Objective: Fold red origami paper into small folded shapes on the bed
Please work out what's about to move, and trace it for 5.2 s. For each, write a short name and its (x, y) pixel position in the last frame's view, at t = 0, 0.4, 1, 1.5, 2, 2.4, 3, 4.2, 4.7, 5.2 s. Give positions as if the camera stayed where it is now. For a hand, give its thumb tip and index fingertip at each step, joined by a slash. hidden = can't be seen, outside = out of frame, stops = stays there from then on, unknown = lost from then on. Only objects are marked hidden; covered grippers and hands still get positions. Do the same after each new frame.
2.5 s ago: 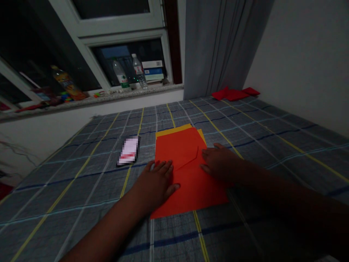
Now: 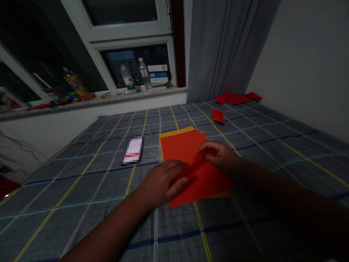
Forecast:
red origami paper square: (194, 166) (196, 167) (195, 170) (192, 169) (191, 169) (189, 167) (189, 167) (191, 165) (193, 157) (198, 163)
left hand: (185, 176)/(189, 172) (190, 192)/(192, 177) (193, 178)/(186, 175) (178, 167)/(179, 163) (171, 166)/(173, 158) (170, 167)/(172, 159) (172, 164)/(171, 156) (172, 160)/(175, 152) (180, 171)/(184, 166) (190, 189)/(196, 173)
right hand: (206, 157)/(200, 154) (210, 157)/(205, 161) (197, 160)/(192, 157) (192, 178)/(185, 167) (185, 182)/(180, 163) (181, 179)/(176, 161) (181, 180)/(176, 161) (191, 192)/(173, 168) (201, 167)/(196, 171) (199, 147)/(193, 144)

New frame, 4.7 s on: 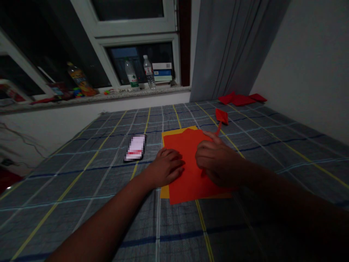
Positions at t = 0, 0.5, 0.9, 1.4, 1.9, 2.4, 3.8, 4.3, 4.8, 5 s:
red origami paper square: (196, 156) (201, 163) (202, 164) (201, 158) (196, 159) stops
left hand: (182, 170)/(186, 165) (193, 188)/(199, 172) (201, 192)/(209, 174) (187, 164)/(189, 161) (170, 167)/(179, 162) (178, 171)/(185, 164) (179, 176)/(182, 168) (178, 175)/(182, 168) (183, 181)/(185, 169) (182, 181)/(185, 169)
right hand: (205, 167)/(199, 171) (203, 147)/(197, 144) (202, 147)/(194, 145) (196, 154)/(191, 149) (197, 170)/(194, 166) (203, 173)/(191, 164) (198, 182)/(186, 170) (197, 182)/(186, 170) (197, 182)/(186, 169) (201, 183)/(190, 171)

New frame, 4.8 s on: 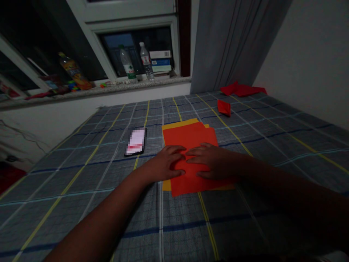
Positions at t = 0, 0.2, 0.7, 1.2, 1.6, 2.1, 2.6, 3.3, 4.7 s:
red origami paper square: (198, 151) (198, 152) (201, 152) (200, 153) (190, 157) (193, 157) (192, 155) (189, 153) (193, 155)
left hand: (184, 174)/(186, 162) (184, 173)/(186, 162) (183, 173)/(186, 162) (184, 167)/(185, 159) (179, 158)/(182, 152) (181, 159)/(183, 151) (180, 158)/(180, 150) (179, 156)/(178, 148) (185, 169)/(185, 154)
right hand: (199, 175)/(187, 162) (202, 176)/(191, 164) (218, 150)/(213, 150) (211, 138)/(210, 132) (201, 137)/(200, 130) (201, 137)/(201, 132) (201, 134)/(200, 129) (203, 140)/(199, 141) (204, 157)/(197, 144)

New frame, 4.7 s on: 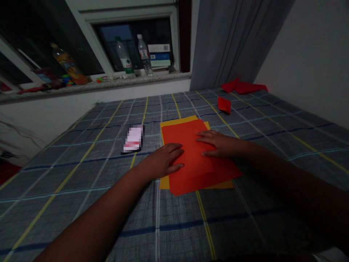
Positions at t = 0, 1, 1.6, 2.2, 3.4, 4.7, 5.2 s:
red origami paper square: (192, 153) (191, 151) (192, 151) (192, 153) (191, 152) (186, 141) (192, 148)
left hand: (183, 167)/(184, 152) (181, 167)/(184, 151) (182, 166)/(184, 152) (182, 167)/(184, 152) (182, 167)/(183, 151) (174, 145)/(173, 143) (166, 145)/(170, 145)
right hand: (203, 155)/(196, 141) (206, 156)/(197, 142) (214, 165)/(203, 156) (199, 133)/(199, 138) (212, 165)/(201, 151) (202, 135)/(202, 132) (210, 133)/(208, 134)

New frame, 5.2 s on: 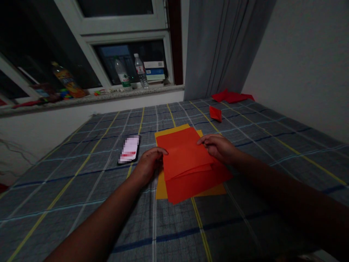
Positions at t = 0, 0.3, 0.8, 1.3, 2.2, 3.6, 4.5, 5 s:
red origami paper square: (187, 156) (186, 150) (181, 153) (180, 157) (180, 158) (179, 158) (180, 153) (181, 158)
left hand: (162, 154)/(166, 154) (176, 162)/(173, 150) (177, 164)/(182, 162) (181, 167)/(179, 167) (180, 169)/(183, 170) (182, 174)/(184, 171) (177, 175)/(182, 173) (175, 181)/(178, 184)
right hand: (202, 141)/(201, 143) (199, 143)/(201, 136) (197, 155)/(191, 148) (187, 169)/(186, 171) (188, 171)/(187, 174) (187, 171)/(186, 174) (201, 159)/(198, 162) (202, 168)/(196, 171)

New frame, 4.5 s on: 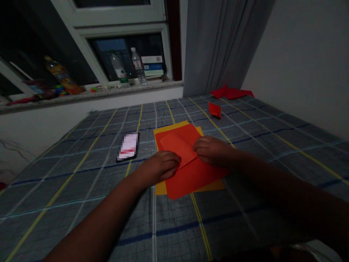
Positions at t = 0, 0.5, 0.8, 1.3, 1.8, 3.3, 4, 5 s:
red origami paper square: (179, 150) (180, 154) (180, 153) (179, 154) (177, 152) (184, 159) (192, 163) (183, 159)
left hand: (176, 171)/(181, 170) (174, 177)/(177, 180) (179, 174)/(183, 172) (180, 176)/(189, 172) (180, 176)/(189, 172) (175, 171)/(180, 167) (195, 188)/(191, 152) (184, 171)/(188, 169)
right hand: (200, 155)/(197, 158) (201, 164)/(195, 167) (198, 162)/(193, 165) (194, 158)/(193, 160) (184, 139)/(183, 142) (194, 169)/(189, 158) (202, 152)/(198, 154) (199, 161)/(200, 166)

